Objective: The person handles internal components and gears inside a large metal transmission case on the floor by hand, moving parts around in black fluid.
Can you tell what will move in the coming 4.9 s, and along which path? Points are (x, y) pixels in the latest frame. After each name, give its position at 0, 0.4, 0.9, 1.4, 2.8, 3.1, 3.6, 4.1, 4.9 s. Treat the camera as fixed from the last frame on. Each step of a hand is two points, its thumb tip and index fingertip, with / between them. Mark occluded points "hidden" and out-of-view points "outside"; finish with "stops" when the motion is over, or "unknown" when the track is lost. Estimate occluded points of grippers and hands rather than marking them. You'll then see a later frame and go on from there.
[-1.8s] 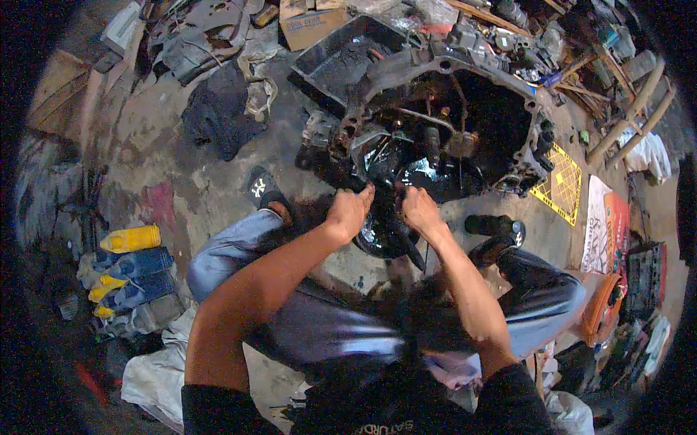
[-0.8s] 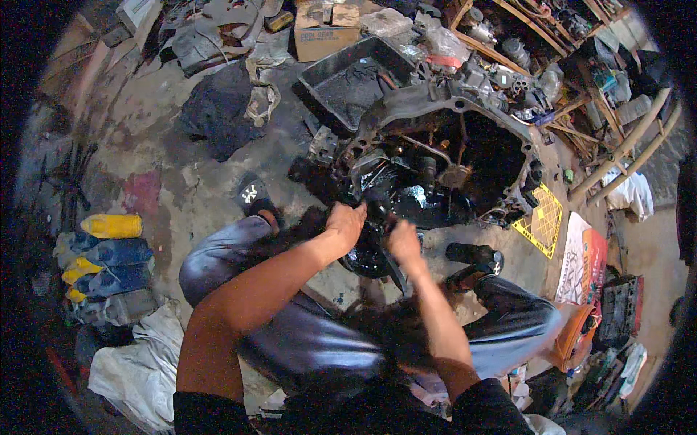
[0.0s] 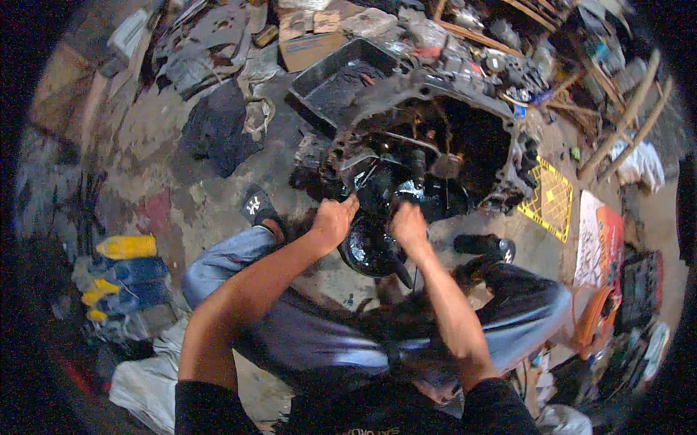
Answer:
dark oily cleaning brush: (400, 201) (386, 189) (379, 196) (377, 196) (384, 214) (372, 210) (380, 192) (373, 213) (370, 215)
left hand: (341, 218)/(355, 200) (334, 216)/(349, 197) (340, 216)/(353, 199) (338, 217)/(352, 205) (341, 215)/(351, 196) (340, 220)/(352, 200) (339, 223)/(348, 207) (321, 232)/(331, 218) (332, 199)/(351, 160)
right hand: (394, 210)/(398, 208) (376, 208)/(380, 199) (375, 213)/(380, 209) (376, 201)/(378, 204) (387, 220)/(388, 208) (382, 219)/(381, 213) (383, 209)/(381, 200) (384, 228)/(382, 219) (381, 228)/(380, 222)

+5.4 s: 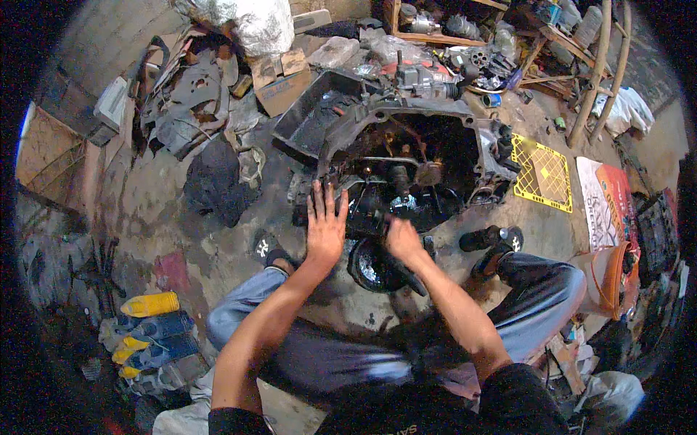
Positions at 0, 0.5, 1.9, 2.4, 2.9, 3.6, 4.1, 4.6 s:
dark oily cleaning brush: (387, 221) (401, 229) (383, 208) (399, 215) (402, 219) (406, 219) (407, 228) (415, 208)
right hand: (389, 226)/(390, 228) (399, 237)/(399, 225) (384, 218)/(382, 205) (401, 225)/(396, 210) (401, 233)/(396, 215) (403, 226)/(403, 210) (407, 236)/(404, 225) (414, 218)/(410, 203)

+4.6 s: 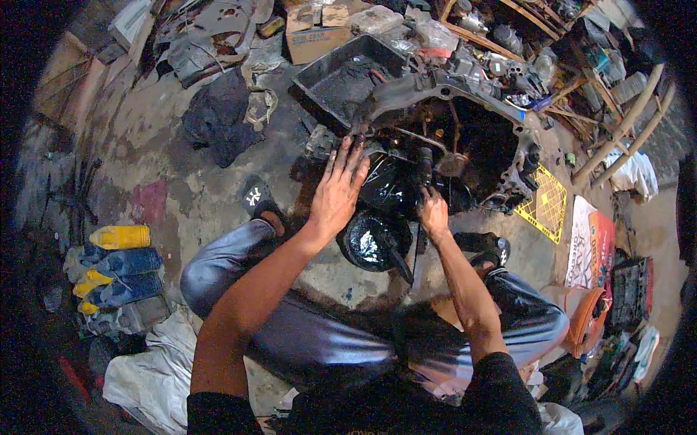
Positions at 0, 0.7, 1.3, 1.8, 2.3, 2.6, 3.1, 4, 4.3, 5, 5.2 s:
dark oily cleaning brush: (425, 194) (429, 195) (422, 204) (393, 233) (409, 197) (392, 228) (391, 209) (407, 192) (403, 204) (407, 199) (414, 191)
left hand: (350, 185)/(367, 155) (352, 186)/(364, 157) (352, 189)/(364, 157) (353, 189)/(360, 157) (354, 190)/(361, 159) (349, 188)/(359, 159) (344, 186)/(352, 158) (345, 188)/(349, 160) (343, 190)/(347, 160) (347, 190)/(353, 159) (347, 191)/(354, 160)
right hand: (421, 203)/(420, 188) (427, 202)/(425, 187) (419, 220)/(418, 198) (398, 245)/(395, 226) (404, 211)/(406, 197) (400, 238)/(394, 220) (392, 221)/(388, 205) (407, 201)/(412, 182) (405, 214)/(410, 196) (410, 209)/(413, 190) (414, 200)/(418, 183)

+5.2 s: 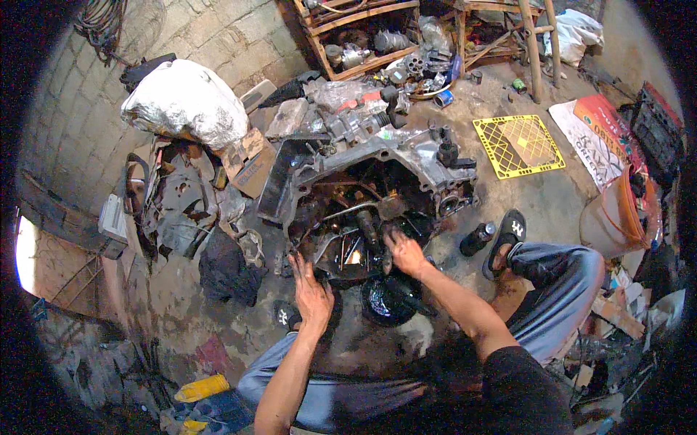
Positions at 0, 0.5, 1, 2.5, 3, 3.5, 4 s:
dark oily cleaning brush: (388, 244) (379, 238) (382, 235) (383, 230) (395, 230) (385, 236) (379, 243)
left hand: (324, 285)/(307, 264) (325, 282)/(308, 262) (322, 284)/(305, 266) (328, 284)/(310, 262) (327, 285)/(310, 263) (345, 275)/(328, 249) (334, 276)/(323, 251)
right hand: (392, 250)/(386, 235) (377, 240)/(378, 234) (372, 239)/(375, 232) (378, 227)/(379, 223) (384, 235)/(392, 217) (389, 252)/(391, 247) (384, 252)/(388, 254)

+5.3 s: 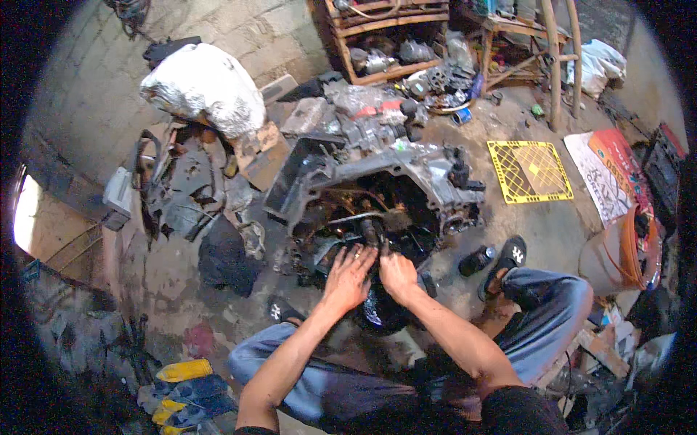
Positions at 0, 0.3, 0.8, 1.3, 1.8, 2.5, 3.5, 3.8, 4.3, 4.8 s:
dark oily cleaning brush: (384, 247) (386, 242) (397, 241) (384, 244) (392, 244) (384, 247) (407, 236) (387, 242) (402, 238) (391, 236)
left hand: (366, 280)/(372, 248) (368, 278)/(374, 248) (365, 282)/(371, 252) (362, 277)/(367, 245) (346, 278)/(338, 246) (362, 284)/(362, 250) (379, 279)/(385, 243) (361, 282)/(370, 254) stops
right hand: (385, 259)/(388, 257) (385, 258)/(389, 258) (396, 256)/(398, 258) (386, 257)/(389, 259) (396, 261)/(395, 255) (385, 261)/(389, 253) (400, 244)/(405, 240) (388, 257)/(390, 257) (406, 254)/(404, 233) (396, 249)/(398, 248)

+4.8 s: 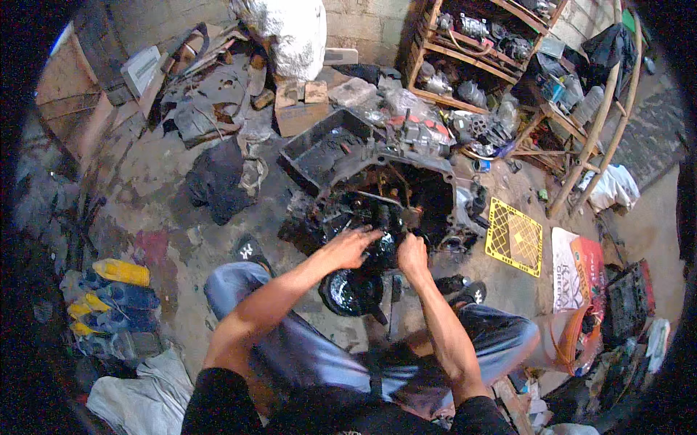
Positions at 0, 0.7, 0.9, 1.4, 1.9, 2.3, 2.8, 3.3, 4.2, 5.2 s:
dark oily cleaning brush: (404, 231) (401, 241) (391, 248) (407, 229) (409, 233) (398, 254) (403, 269) (417, 245) (433, 233) (435, 254)
left hand: (365, 254)/(384, 232) (368, 256)/(385, 234) (369, 256)/(384, 233) (372, 256)/(389, 234) (375, 253)/(390, 234) (382, 253)/(395, 233) (381, 253)/(397, 231) (374, 253)/(389, 227) (376, 261)/(391, 230) (373, 261)/(388, 229)
right hand: (404, 244)/(404, 244) (395, 257)/(406, 231) (391, 261)/(394, 243) (403, 244)/(408, 234) (408, 246)/(410, 239) (399, 264)/(400, 258) (410, 276)/(410, 270) (413, 266)/(418, 250) (432, 250)/(437, 237) (428, 267)/(433, 257)

